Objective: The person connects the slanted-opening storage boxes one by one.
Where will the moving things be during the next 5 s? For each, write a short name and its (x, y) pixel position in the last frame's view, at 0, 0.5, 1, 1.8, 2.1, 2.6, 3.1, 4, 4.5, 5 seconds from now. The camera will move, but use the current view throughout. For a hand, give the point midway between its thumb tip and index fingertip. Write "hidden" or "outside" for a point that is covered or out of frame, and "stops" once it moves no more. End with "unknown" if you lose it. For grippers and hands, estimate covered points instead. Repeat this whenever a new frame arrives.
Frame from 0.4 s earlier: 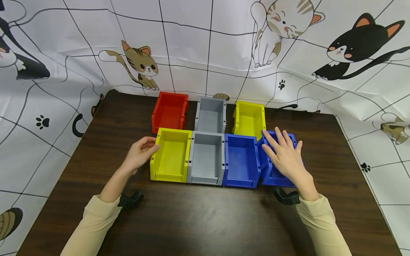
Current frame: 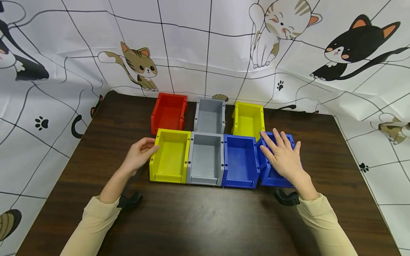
yellow storage box: (170, 156) (171, 156) (171, 156) (165, 156) (163, 156) (162, 156) (159, 156) (159, 156) (158, 155) (154, 155)
gray storage box: (206, 159) (206, 159) (206, 159) (200, 158) (198, 159) (195, 158) (195, 158) (195, 158) (193, 158) (189, 158)
blue storage box: (240, 161) (240, 161) (240, 161) (235, 161) (233, 161) (230, 161) (230, 161) (230, 161) (228, 161) (224, 161)
blue storage box: (277, 159) (275, 163) (275, 163) (269, 163) (267, 164) (264, 164) (264, 164) (264, 164) (263, 164) (259, 163)
yellow storage box: (249, 121) (249, 121) (249, 121) (249, 121) (249, 121) (249, 121) (249, 121) (249, 121) (262, 118) (279, 117)
left hand: (156, 144) (156, 144) (156, 144) (150, 144) (147, 143) (146, 143) (144, 143) (143, 143) (142, 143) (137, 142)
right hand: (259, 139) (254, 144) (253, 146) (272, 127) (270, 120) (264, 111) (258, 114) (259, 115) (273, 111) (291, 107)

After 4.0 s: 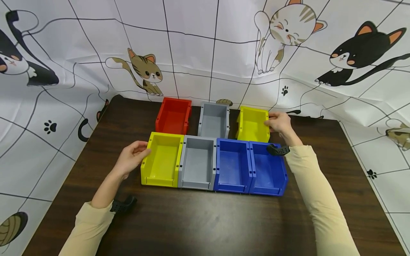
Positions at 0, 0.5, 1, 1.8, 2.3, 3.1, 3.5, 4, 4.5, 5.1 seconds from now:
yellow storage box: (163, 159) (162, 159) (158, 159) (152, 160) stops
gray storage box: (198, 162) (197, 162) (193, 162) (188, 162) stops
blue storage box: (233, 165) (232, 165) (228, 165) (223, 165) stops
blue storage box: (268, 169) (267, 168) (264, 168) (258, 167) stops
yellow storage box: (253, 125) (266, 122) (283, 122) (302, 144) (302, 159) (300, 161) stops
left hand: (148, 147) (147, 146) (142, 146) (138, 146) stops
right hand: (264, 119) (278, 115) (296, 112) (313, 130) (312, 144) (310, 146) (310, 147) stops

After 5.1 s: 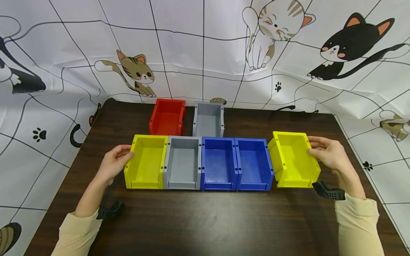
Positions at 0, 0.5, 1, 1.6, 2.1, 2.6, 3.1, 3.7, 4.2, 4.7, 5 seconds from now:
right hand: (305, 145) (303, 138) (275, 140) stops

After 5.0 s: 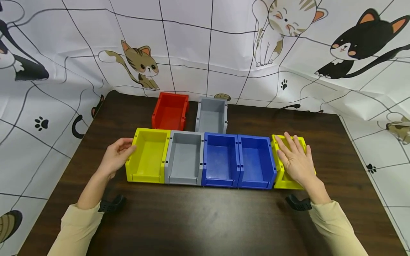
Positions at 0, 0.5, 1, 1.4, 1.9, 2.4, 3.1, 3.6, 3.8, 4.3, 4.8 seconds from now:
yellow storage box: (149, 156) (149, 155) (149, 156) (148, 156) (149, 156) (148, 156) (148, 156) (146, 156) (145, 157) (139, 156) (132, 155)
gray storage box: (185, 158) (185, 158) (185, 158) (185, 158) (185, 158) (185, 158) (185, 158) (182, 158) (181, 158) (175, 158) (168, 157)
blue storage box: (221, 159) (221, 159) (221, 159) (221, 159) (221, 159) (221, 159) (221, 159) (218, 160) (217, 160) (211, 160) (205, 158)
blue storage box: (256, 162) (256, 162) (256, 162) (256, 162) (256, 162) (256, 162) (256, 162) (252, 164) (253, 163) (248, 162) (241, 161)
yellow storage box: hidden hidden (290, 164) (291, 164) (291, 164) (291, 164) (291, 164) (290, 163) (287, 165) (282, 165) (276, 167)
gray storage box: (212, 116) (212, 116) (212, 116) (212, 116) (212, 116) (212, 116) (212, 116) (216, 111) (220, 109) (239, 113) (273, 129)
left hand: (133, 142) (133, 143) (133, 143) (133, 143) (133, 143) (133, 143) (133, 143) (130, 143) (129, 143) (122, 142) (117, 141)

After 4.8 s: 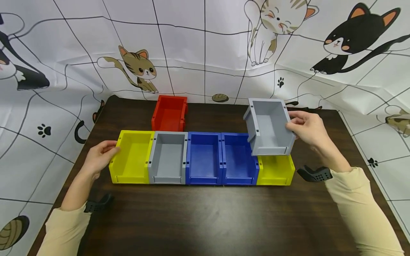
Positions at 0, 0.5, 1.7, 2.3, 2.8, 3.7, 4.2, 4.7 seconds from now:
gray storage box: (270, 127) (308, 142) (312, 151) (313, 152) (311, 153) stops
right hand: (283, 120) (320, 136) (322, 144) (326, 145) (321, 145) (295, 136) (289, 137) (287, 139)

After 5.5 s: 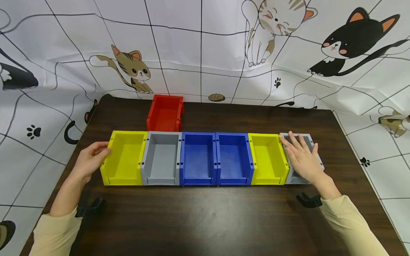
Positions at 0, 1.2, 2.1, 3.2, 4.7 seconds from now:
red storage box: (165, 114) (165, 114) (165, 114) (165, 114) (176, 101)
right hand: (281, 143) (272, 126) (217, 105) (175, 107) (189, 93)

